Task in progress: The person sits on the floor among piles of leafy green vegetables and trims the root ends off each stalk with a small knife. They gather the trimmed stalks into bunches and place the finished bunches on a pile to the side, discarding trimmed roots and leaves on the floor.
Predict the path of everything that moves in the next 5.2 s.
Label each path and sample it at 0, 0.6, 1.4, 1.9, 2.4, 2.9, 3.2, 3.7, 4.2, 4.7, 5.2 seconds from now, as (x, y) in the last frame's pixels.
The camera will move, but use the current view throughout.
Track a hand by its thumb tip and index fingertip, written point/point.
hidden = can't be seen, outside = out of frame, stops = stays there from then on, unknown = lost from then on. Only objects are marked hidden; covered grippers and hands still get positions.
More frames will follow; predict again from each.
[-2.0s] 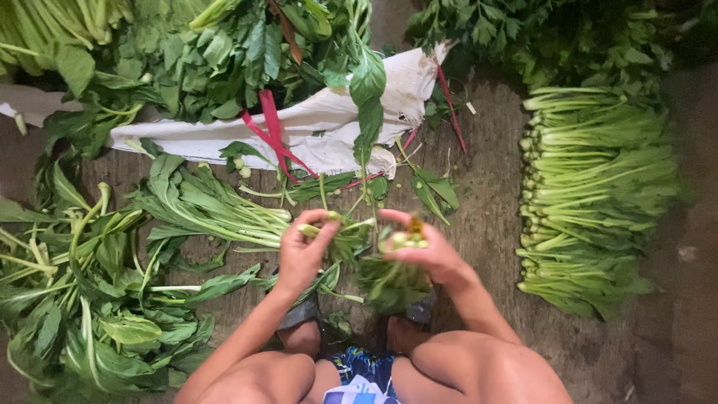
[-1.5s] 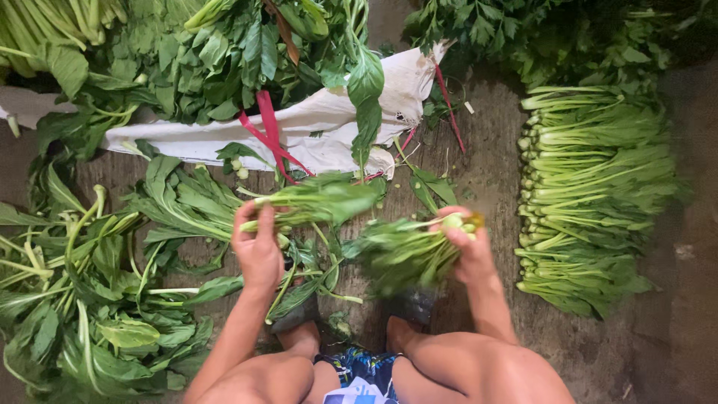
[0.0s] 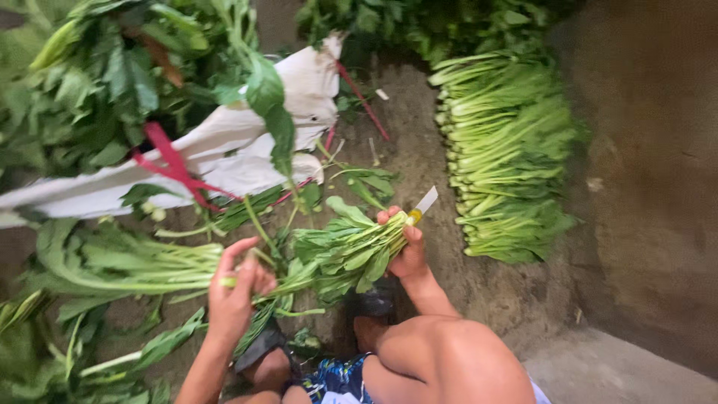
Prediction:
small yellow-handled knife: (418, 211) (704, 256) (477, 225) (409, 237) (317, 252) (322, 246) (345, 241) (376, 223) (403, 215) (402, 217) (397, 213)
bunch of trimmed greens: (353, 247) (608, 239) (531, 230) (514, 243) (514, 243) (514, 243) hidden hidden hidden hidden hidden
slim leafy green stalks: (241, 281) (263, 273) (276, 272) (306, 257) (299, 264) (306, 255) (313, 251) (360, 253) (374, 239) (375, 246) (371, 249)
handful of leafy greens with root ends: (129, 260) (129, 260) (129, 260) (129, 260) (129, 260) (129, 260) (129, 260) (129, 260) (122, 262) (110, 292) (102, 269)
left hand: (255, 262)/(257, 243) (273, 271)/(269, 265) (282, 275)/(284, 254) (308, 262)/(306, 249) (308, 262)/(310, 248) (308, 261)/(312, 248) (307, 258)/(314, 246) (311, 283)/(316, 275) (225, 269)/(206, 243) (202, 272)/(173, 251) (166, 263)/(149, 246)
right hand: (410, 229)/(393, 214) (628, 237)/(632, 225) (462, 232)/(483, 205) (376, 232)/(370, 242) (325, 241)/(331, 255) (332, 234)/(340, 254) (331, 250)/(332, 247) (356, 237)/(363, 227) (381, 215)/(387, 211) (381, 219)/(386, 215) (378, 219)/(382, 222)

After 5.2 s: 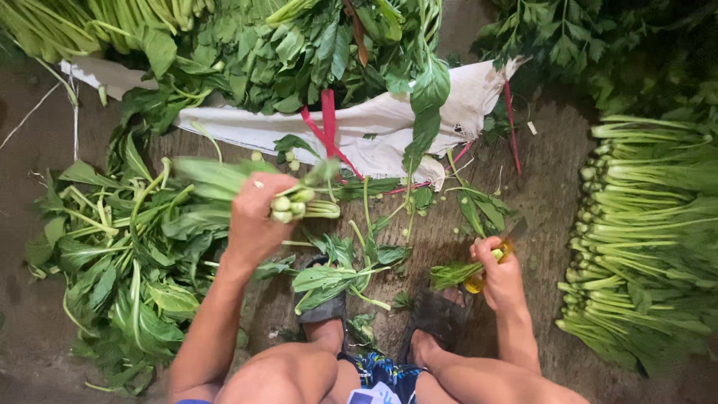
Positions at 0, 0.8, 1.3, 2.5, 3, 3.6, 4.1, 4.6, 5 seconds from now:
small yellow-handled knife: (501, 249) (422, 268) (419, 274) (491, 260) (419, 271) (426, 267) (441, 263) (445, 264) (452, 265)
slim leafy green stalks: (460, 272) hidden hidden (462, 271) (441, 273) (420, 275) (426, 277) (433, 277) (437, 277)
handful of leafy greens with root ends: (252, 191) (371, 267) (375, 272) (377, 289) (386, 278) (388, 277) (389, 280) (386, 271) (385, 277)
left hand: (300, 206)/(297, 187) (395, 274)/(395, 266) (397, 282)/(397, 269) (397, 269)/(395, 251) (405, 278)/(404, 262) (408, 278)/(405, 263) (402, 267)/(405, 253) (407, 286)/(403, 262) (404, 288)/(412, 276)
right hand: (479, 247)/(482, 251) (419, 273)/(435, 268) (417, 273)/(432, 272) (456, 260)/(473, 254) (407, 278)/(421, 266) (411, 275)/(425, 267) (407, 279)/(414, 270) (415, 279)/(419, 269) (422, 283)/(423, 274)

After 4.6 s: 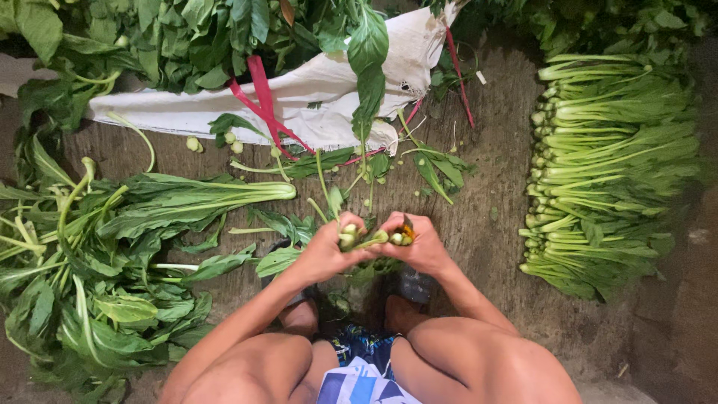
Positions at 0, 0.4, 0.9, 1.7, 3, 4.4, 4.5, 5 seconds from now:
small yellow-handled knife: (407, 229) (414, 229) (412, 228) (412, 230) (415, 218) (423, 236) (455, 237) (436, 224)
slim leafy green stalks: (396, 244) (400, 244) (400, 255) (404, 248) (401, 248) (385, 264) (400, 261) (420, 236)
handful of leafy greens with root ends: (349, 245) (348, 251) (344, 246) (355, 233) (351, 234) (341, 247) (329, 238) (355, 225)
left hand: (372, 257)/(365, 233) (369, 259)/(375, 246) (360, 256)/(362, 246) (351, 231)/(357, 209) (359, 229)/(355, 219) (356, 224)/(363, 225) (339, 207)/(342, 210) (352, 230)/(351, 217)
right hand: (379, 249)/(382, 238) (387, 251)/(386, 242) (394, 252)/(402, 242) (390, 238)/(400, 231) (387, 239)/(395, 235) (403, 257)/(392, 245) (435, 251)/(421, 238) (410, 229)/(416, 217)

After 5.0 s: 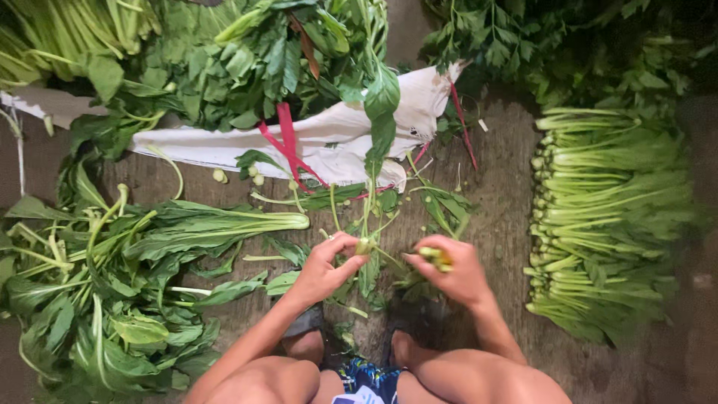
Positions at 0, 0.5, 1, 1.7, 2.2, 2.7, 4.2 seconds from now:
small yellow-handled knife: (442, 258) (391, 261) (398, 263) (419, 265) (533, 261) (493, 248) (400, 252)
slim leafy green stalks: (426, 269) (400, 277) (402, 280) (393, 283) (434, 306) (450, 256) (388, 272)
large thick-stemmed leafy green: (219, 226) (219, 226) (219, 226) (219, 226) (219, 226) (221, 231) (356, 256)
left hand: (362, 261)/(361, 248) (371, 265)/(370, 251) (369, 267)/(370, 253) (368, 249)/(378, 240) (345, 242)/(347, 243) (312, 231)/(289, 207) (374, 272)/(355, 236)
right hand: (417, 261)/(423, 251) (384, 274)/(387, 261) (386, 274)/(391, 263) (389, 295)/(392, 278) (503, 304)/(495, 287) (452, 256)/(457, 248) (374, 270)/(382, 254)

